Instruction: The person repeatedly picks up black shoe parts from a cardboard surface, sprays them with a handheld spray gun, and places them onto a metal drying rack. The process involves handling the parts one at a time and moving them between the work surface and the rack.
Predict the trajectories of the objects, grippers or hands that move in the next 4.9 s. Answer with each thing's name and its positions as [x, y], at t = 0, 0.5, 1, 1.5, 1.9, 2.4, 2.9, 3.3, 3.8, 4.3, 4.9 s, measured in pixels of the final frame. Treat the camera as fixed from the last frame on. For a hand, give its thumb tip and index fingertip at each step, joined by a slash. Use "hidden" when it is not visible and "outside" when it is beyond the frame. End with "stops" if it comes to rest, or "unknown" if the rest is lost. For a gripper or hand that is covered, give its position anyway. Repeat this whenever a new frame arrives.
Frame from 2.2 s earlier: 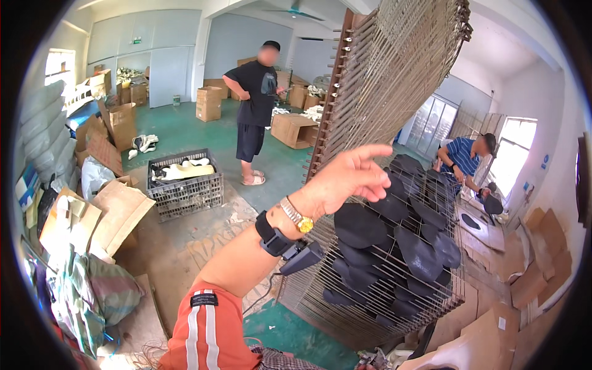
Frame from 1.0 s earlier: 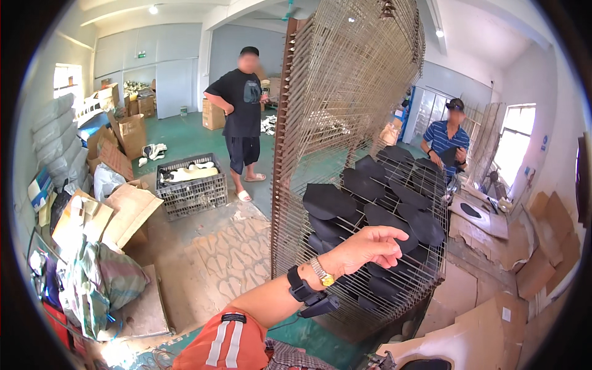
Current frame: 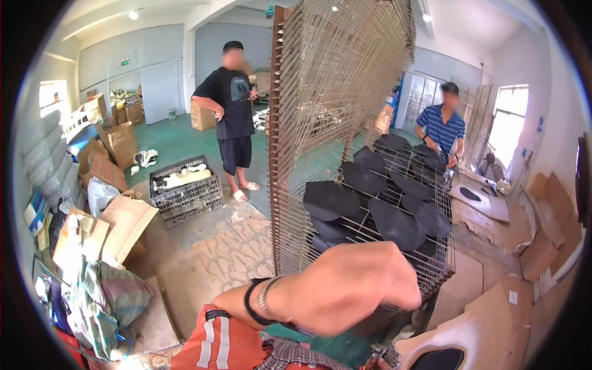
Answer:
metal spray gun: [383, 354] outside outside outside outside hidden hidden hidden hidden hidden outside
black shoe part: [438, 360] [438, 360] [438, 360] [438, 360] [438, 360] [438, 360] [438, 360] [436, 365] [437, 365] [440, 364] [514, 299]
left hand: [391, 302]/[414, 294] [412, 338]/[411, 330] [409, 315]/[421, 316] [379, 336]/[388, 332] [371, 336]/[379, 333] [386, 347]/[392, 343] [401, 364]/[404, 362] [408, 362]/[410, 356] [412, 362]/[411, 360] [424, 361]/[423, 359] [513, 276]/[514, 280]
right hand: [375, 357]/[376, 346] [367, 360]/[369, 351] outside outside outside unknown

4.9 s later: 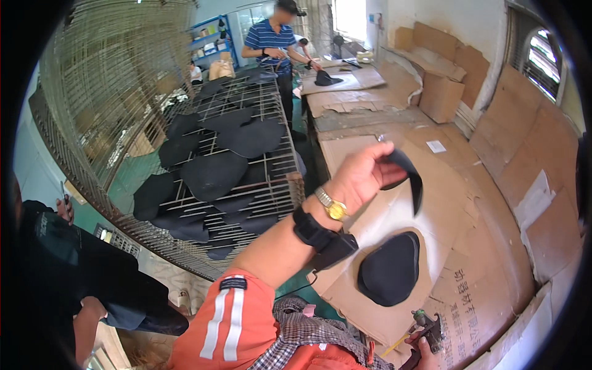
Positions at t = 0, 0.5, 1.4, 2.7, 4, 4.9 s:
metal spray gun: [428, 328] [392, 264] [393, 268] outside outside outside
black shoe part: [410, 176] [298, 78] [238, 86] hidden hidden hidden
left hand: [389, 146]/[397, 148] [270, 57]/[275, 59] [301, 49]/[303, 50] [318, 239]/[322, 237] [335, 266]/[337, 265] [358, 268]/[359, 264]
right hand: [422, 339]/[415, 338] [386, 271]/[381, 269] [388, 273]/[384, 275] outside outside outside

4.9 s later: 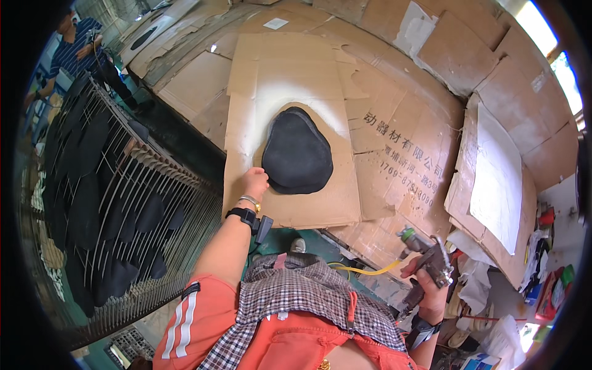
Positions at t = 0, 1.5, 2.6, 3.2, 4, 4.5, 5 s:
metal spray gun: [430, 256] [374, 179] [374, 179] [374, 179] [374, 179] [365, 183] [357, 186]
black shoe part: [297, 153] [294, 112] [38, 224] [74, 284] stops
black shoe part: hidden hidden [293, 190] [240, 178] [296, 170] [297, 147] [298, 147]
left hand: [266, 175]/[264, 171] [278, 94]/[282, 92] unknown
right hand: [421, 273]/[418, 259] [342, 169]/[359, 145] [321, 171]/[313, 166] [267, 143]/[259, 145] [323, 158]/[326, 156] [319, 132]/[326, 133] [353, 208]/[358, 185]

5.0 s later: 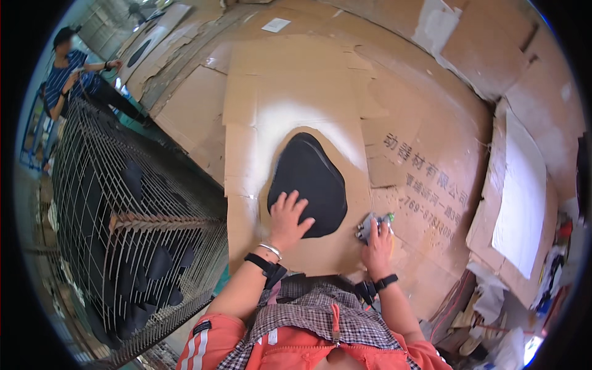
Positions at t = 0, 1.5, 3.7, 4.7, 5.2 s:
metal spray gun: [374, 227] outside [377, 306] [408, 347] [413, 364]
black shoe part: [306, 190] [299, 201] [83, 174] [90, 256] [90, 256]
left hand: [309, 222]/[305, 203] [236, 237]/[238, 236] [53, 202]/[50, 198] [183, 238]/[180, 227] [229, 231]/[228, 223]
right hand: [369, 245]/[375, 221] outside/[394, 351] [375, 314]/[376, 289] [395, 355]/[405, 332] outside/[414, 347]

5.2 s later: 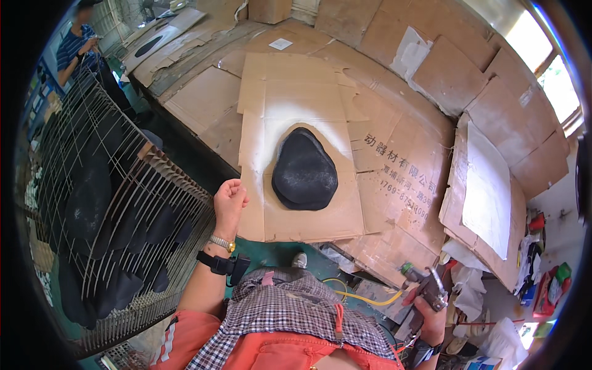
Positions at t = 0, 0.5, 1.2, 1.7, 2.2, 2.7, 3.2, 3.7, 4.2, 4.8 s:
metal spray gun: [427, 286] [416, 282] [430, 264] [423, 240] [375, 216] [338, 216] [314, 224] [400, 257] [415, 268] [402, 231]
black shoe part: [304, 170] [304, 170] [304, 171] [313, 162] [271, 132] [59, 144] [89, 197] stops
left hand: [244, 189]/[243, 184] [265, 196]/[263, 190] [282, 193]/[279, 191] [300, 158]/[299, 156] [234, 117]/[242, 109] unknown
right hand: [416, 299]/[421, 277] [406, 297]/[409, 269] [423, 279]/[424, 256] [420, 254]/[416, 245] [376, 229]/[370, 221] [343, 231]/[333, 218] [314, 242]/[306, 223] [393, 269]/[391, 257] [406, 284]/[404, 272] [394, 237]/[399, 225]

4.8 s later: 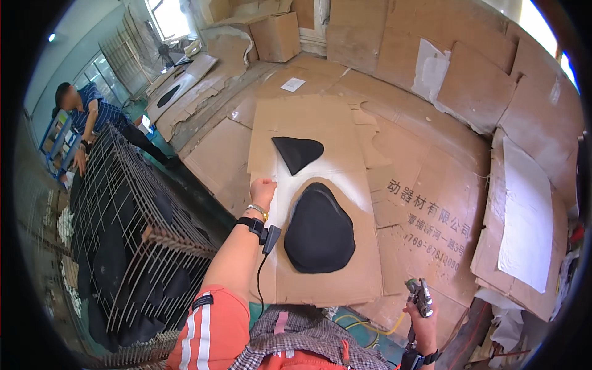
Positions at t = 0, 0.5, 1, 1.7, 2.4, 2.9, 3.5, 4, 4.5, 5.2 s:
metal spray gun: [420, 296] [419, 280] [421, 274] [427, 299] [418, 356] outside outside [431, 355] [442, 335] [447, 326]
black shoe part: [297, 153] [301, 155] [294, 133] [321, 235] [319, 233] [319, 233] [319, 233] [319, 233] [320, 232] [312, 235]
left hand: [275, 184]/[272, 182] [278, 150]/[281, 142] [288, 131]/[287, 125] [318, 274]/[320, 255] [258, 267]/[252, 254] [265, 265]/[262, 254] [277, 255]/[276, 246] [300, 251]/[296, 245] [301, 251]/[294, 247] [311, 245]/[308, 229]
right hand: [409, 304]/[418, 290] [412, 287]/[427, 272] [414, 282]/[427, 268] [416, 313]/[425, 289] outside/[417, 343] outside/[416, 367] outside/[409, 367] [415, 369]/[431, 342] [429, 352]/[440, 322] [434, 342]/[436, 329]

